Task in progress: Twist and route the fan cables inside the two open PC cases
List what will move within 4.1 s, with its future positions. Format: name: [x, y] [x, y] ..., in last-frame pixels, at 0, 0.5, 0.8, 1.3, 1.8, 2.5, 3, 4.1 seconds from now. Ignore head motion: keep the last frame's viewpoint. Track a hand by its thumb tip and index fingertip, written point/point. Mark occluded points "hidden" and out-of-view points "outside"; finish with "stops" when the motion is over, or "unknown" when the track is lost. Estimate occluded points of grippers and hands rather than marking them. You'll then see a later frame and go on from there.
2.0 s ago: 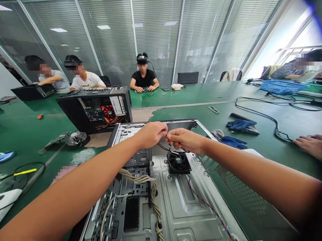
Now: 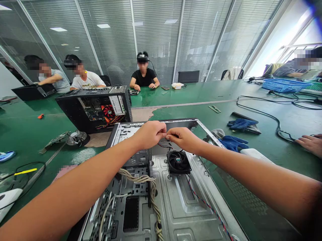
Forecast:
left hand: [164, 134]/[163, 136] [164, 133]/[164, 136] [165, 132]/[165, 134] [163, 128]/[164, 130] [163, 133]/[162, 135] stops

